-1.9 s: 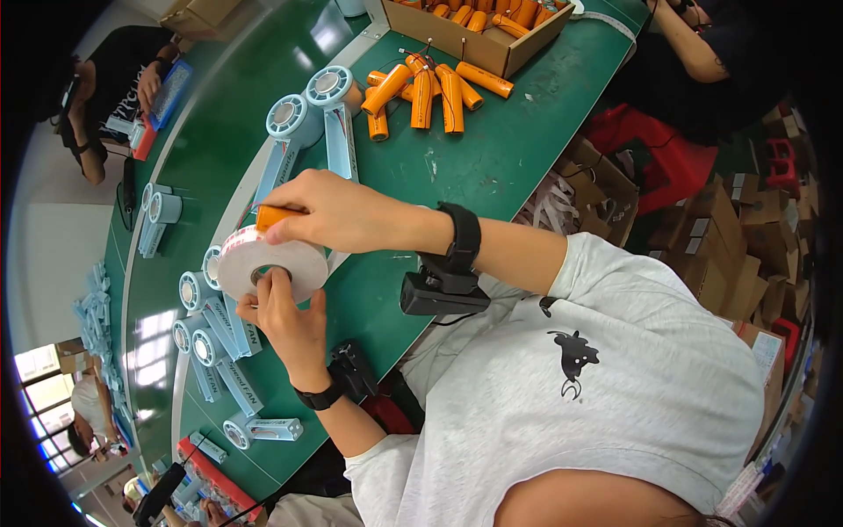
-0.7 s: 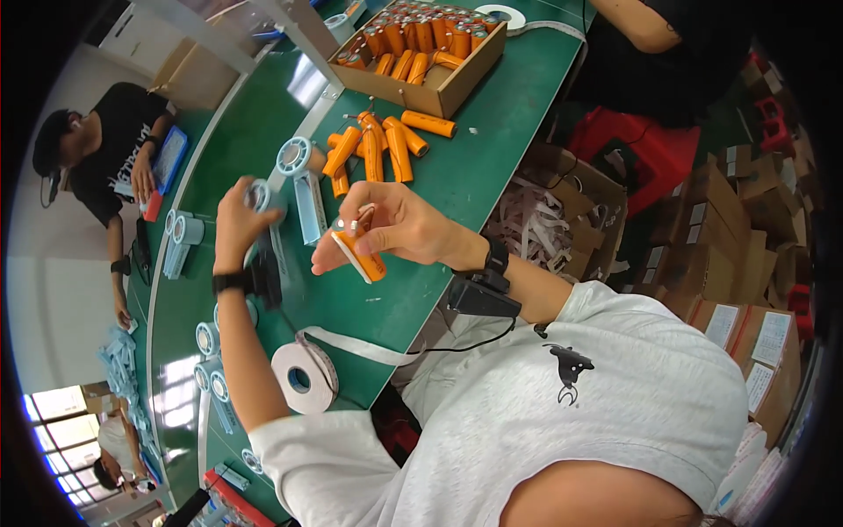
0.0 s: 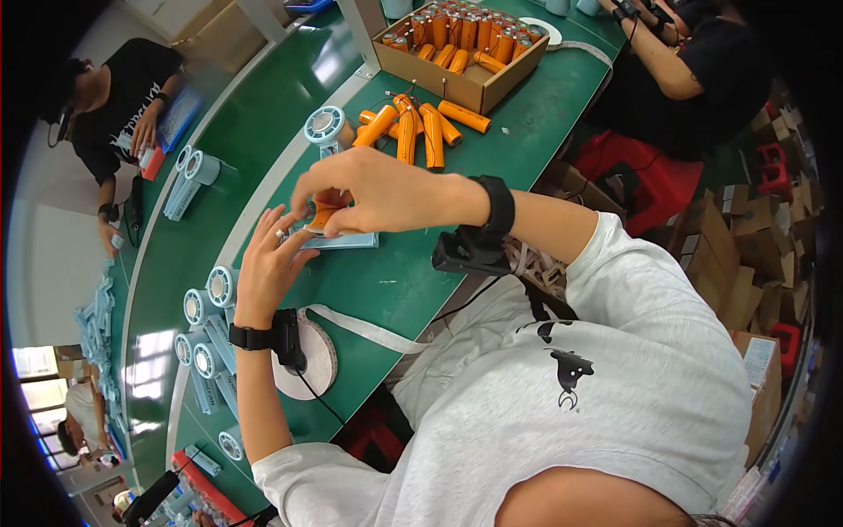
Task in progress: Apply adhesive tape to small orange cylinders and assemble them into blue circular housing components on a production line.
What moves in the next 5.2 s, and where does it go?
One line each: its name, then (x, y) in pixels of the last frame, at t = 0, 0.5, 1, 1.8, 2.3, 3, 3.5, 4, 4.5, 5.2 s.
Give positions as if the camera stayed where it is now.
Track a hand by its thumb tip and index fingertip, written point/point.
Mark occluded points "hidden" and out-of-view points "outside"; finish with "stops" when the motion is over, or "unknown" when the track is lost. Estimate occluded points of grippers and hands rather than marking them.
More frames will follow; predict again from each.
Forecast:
orange cylindrical battery: (327, 215) (330, 223) (336, 224) (346, 227) (348, 224) (352, 219) (350, 232) (348, 245) (271, 179) (246, 149)
light blue fan housing: (314, 238) (315, 240) (311, 240) (311, 242) (306, 241) (321, 239) (313, 251) (306, 251) (241, 179) (224, 144)
light blue fan housing: (182, 173) (182, 173) (182, 173) (182, 173) (182, 173) (182, 173) (182, 173) (182, 173) (182, 173) (301, 29)
light blue fan housing: (195, 178) (195, 178) (195, 178) (195, 178) (195, 178) (195, 178) (195, 178) (195, 178) (195, 178) (326, 28)
left hand: (309, 255)/(309, 232) (303, 238)/(301, 228) (284, 224)/(286, 217) (281, 225)/(285, 221) (285, 221)/(289, 213) (292, 225)/(298, 219) (289, 222)/(291, 213) (298, 259)/(282, 212) (222, 206)/(208, 151) (221, 173)/(216, 133)
right hand: (334, 230)/(310, 212) (333, 224)/(328, 214) (332, 228)/(325, 224) (326, 225)/(314, 224) (329, 227)/(324, 221) (360, 224)/(366, 208) (320, 232)/(314, 228) (340, 232)/(304, 220) (284, 186)/(280, 171) (300, 60)/(277, 56)

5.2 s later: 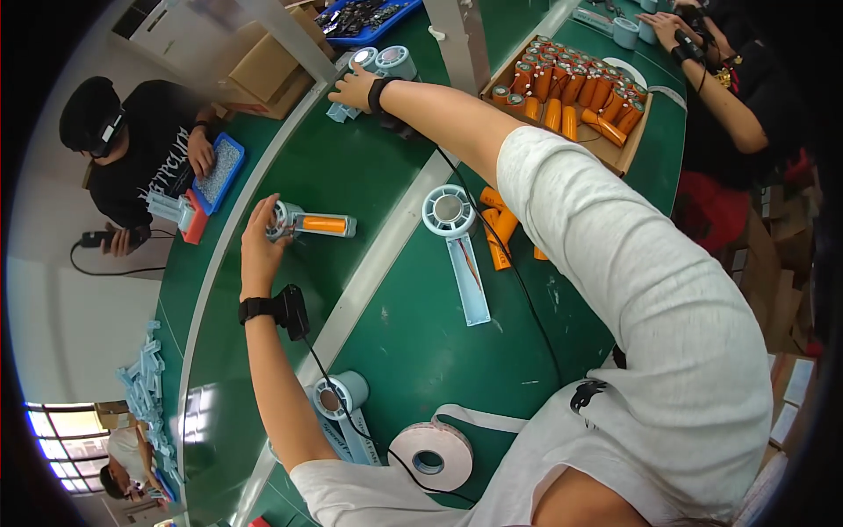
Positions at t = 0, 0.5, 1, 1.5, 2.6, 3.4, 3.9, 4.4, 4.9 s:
white adhesive tape roll: (431, 457) (431, 457) (427, 451) (414, 461) (372, 387) (374, 394) (395, 463) (409, 464) (409, 464)
orange cylindrical battery: (323, 224) (397, 209) (397, 209) (397, 209) (397, 209) (397, 209) hidden hidden hidden
light blue fan housing: (296, 223) (384, 220) (384, 220) (384, 220) (384, 220) (384, 220) (384, 220) (384, 220) hidden
orange cylindrical battery: hidden hidden hidden (522, 362) (545, 365) (417, 355) (439, 365) (538, 352) (592, 348)
light blue fan housing: (361, 66) (342, 298) (387, 327) (387, 327) (387, 327) (387, 327) (387, 327) (387, 327) (426, 376)
light blue fan housing: (393, 66) (367, 245) (424, 294) stops
left hand: (286, 244)/(275, 197) (316, 378)/(286, 320) (445, 452)/(395, 443) (447, 473)/(416, 465) (419, 394)/(381, 389) (427, 393)/(386, 392) (446, 445)/(405, 459) (370, 431)/(357, 402) (400, 386)/(385, 349)
right hand: (359, 102)/(329, 96) (384, 302)/(351, 339) (494, 226)/(489, 214) (537, 349)/(522, 335) (512, 411)/(514, 400) (419, 389)/(408, 369) (464, 327)/(427, 312) (550, 356)/(514, 342) (584, 361)/(572, 339)

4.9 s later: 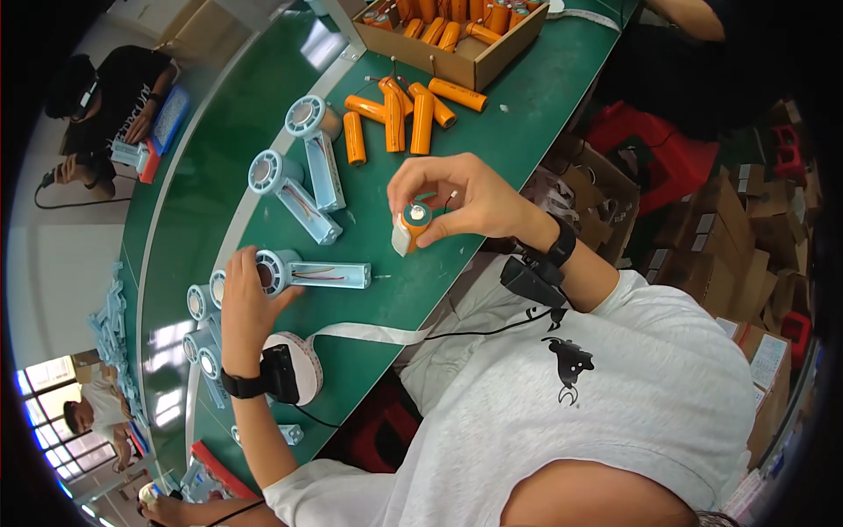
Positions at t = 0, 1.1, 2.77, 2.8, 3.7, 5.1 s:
white adhesive tape roll: (290, 369) (290, 369) (285, 373) (280, 372) (250, 307) (285, 378)
orange cylindrical battery: (414, 224) (343, 274) (222, 168) stops
light blue fan housing: (295, 273) (292, 282) (304, 35) stops
light blue fan housing: (285, 190) (285, 190) (285, 190) (285, 190) (285, 190) (294, 228)
orange cylindrical battery: (394, 124) (394, 124) (345, 313) (346, 311) (261, 267) (390, 217)
left hand: (280, 286)/(262, 247) (284, 259)/(275, 262) (333, 377)/(281, 376) (326, 373)/(273, 373) (306, 307)/(258, 300) (278, 245)/(277, 198)
right hand: (418, 245)/(391, 213) (312, 264)/(309, 260) (343, 339)/(346, 327) (340, 342)/(345, 334) (243, 289)/(249, 280) (395, 237)/(354, 227)

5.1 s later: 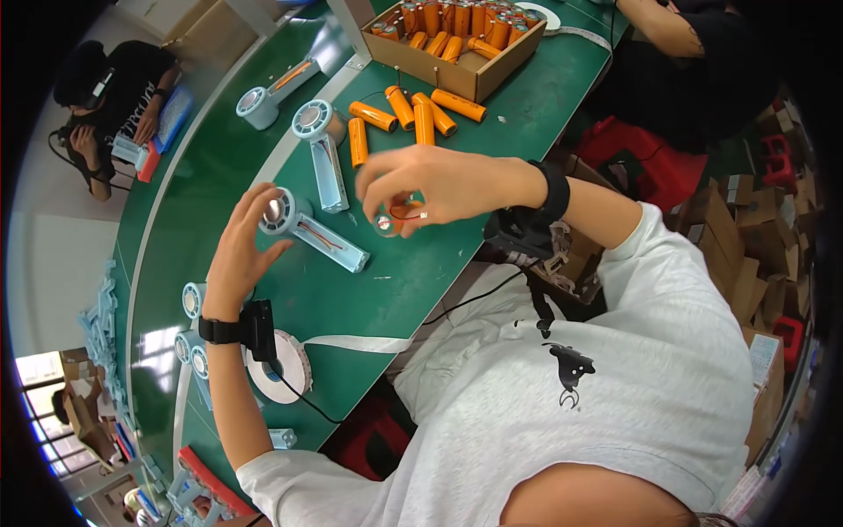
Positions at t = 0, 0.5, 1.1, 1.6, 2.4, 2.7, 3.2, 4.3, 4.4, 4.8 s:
light blue fan housing: (299, 225) (313, 226) (314, 223) (313, 222) (312, 227) (302, 230) (319, 220) (340, 220) stops
orange cylindrical battery: (395, 215) (328, 217) (344, 211) (348, 216) (354, 222) (352, 221) (377, 205) (382, 216) (381, 219) (372, 221)
left hand: (281, 243)/(284, 196) (310, 235)/(310, 225) (317, 235)/(317, 224) (305, 226)/(301, 230) (294, 217)/(296, 217) (288, 214)/(294, 197) (311, 217)/(311, 192) (313, 212)/(315, 186) (313, 211)/(316, 185) (325, 229)/(316, 182)
right hand: (401, 234)/(363, 221) (332, 219)/(316, 197) (351, 203)/(346, 185) (349, 213)/(335, 198) (317, 222)/(313, 212) (316, 219)/(319, 207) (380, 213)/(382, 203) (359, 209)/(354, 200) (362, 213)/(353, 208) (386, 225)/(354, 220)

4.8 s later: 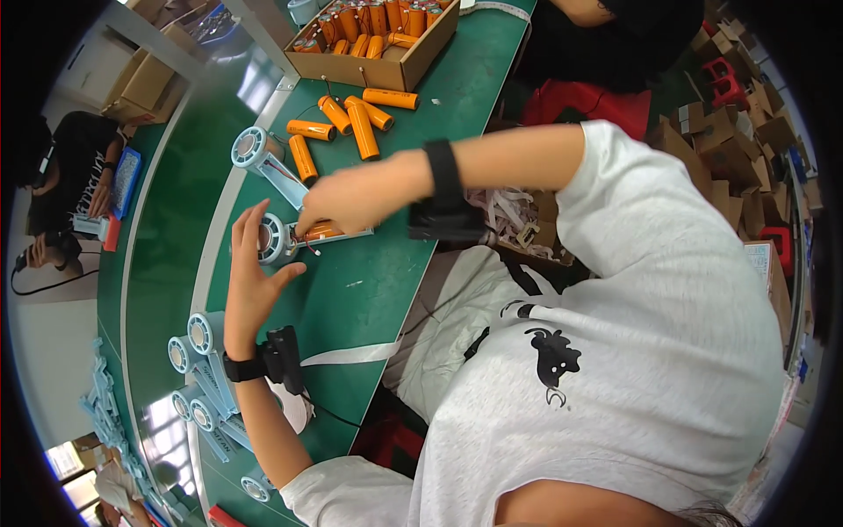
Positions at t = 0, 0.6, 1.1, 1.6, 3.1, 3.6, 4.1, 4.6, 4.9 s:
white adhesive tape roll: (292, 402) (292, 402) (292, 402) (273, 397) (236, 355) (232, 341) (217, 340) (223, 335) (233, 327)
light blue fan housing: (292, 240) (305, 236) (155, 228) (203, 157) stops
orange cylindrical battery: (327, 231) (343, 230) (167, 200) (258, 59) stops
orange cylindrical battery: (311, 129) (311, 129) (302, 145) (292, 166) (328, 230) (310, 278) (349, 262) (263, 291) (254, 259)
left hand: (286, 250)/(267, 206) (293, 270)/(273, 220) (153, 257)/(140, 236) (310, 405)/(268, 393) (283, 344)/(235, 353) (284, 335)/(236, 341) (271, 323)/(218, 334) (276, 335)/(233, 332) (287, 307)/(246, 320)
right hand: (346, 233)/(313, 236) (365, 238)/(324, 223) (295, 140)/(296, 130) (305, 176)/(296, 153) (342, 251)/(325, 245) (303, 308)/(302, 297) (341, 296)/(342, 288) (255, 303)/(236, 291) (238, 259)/(224, 255)

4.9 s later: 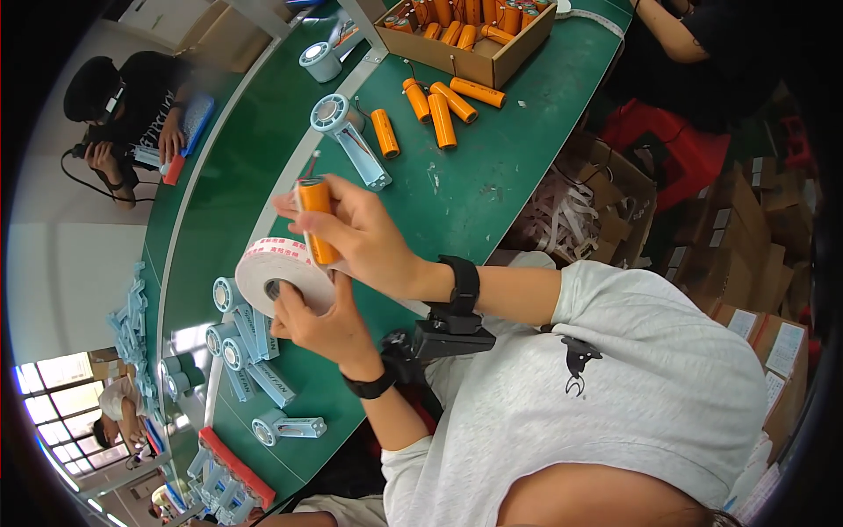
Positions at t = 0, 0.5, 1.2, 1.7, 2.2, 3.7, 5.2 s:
white adhesive tape roll: (283, 278) (297, 343) (321, 298) stops
orange cylindrical battery: (317, 220) (409, 23) (435, 135) (428, 148) (408, 148) (411, 197) (312, 95)
light blue fan housing: (344, 130) (344, 130) (344, 130) (345, 146) (369, 198) (378, 199) (279, 91)
left hand: (339, 269)/(297, 273) (330, 348)/(305, 346) (296, 309)/(273, 261) (330, 164)/(333, 111) (358, 217)/(368, 202) (371, 192)/(368, 183) (251, 176)/(208, 126)
right hand: (302, 217)/(289, 210) outside (436, 151)/(407, 121) (445, 174)/(412, 138) (419, 172)/(389, 136) (420, 204)/(412, 188) (319, 106)/(322, 115)

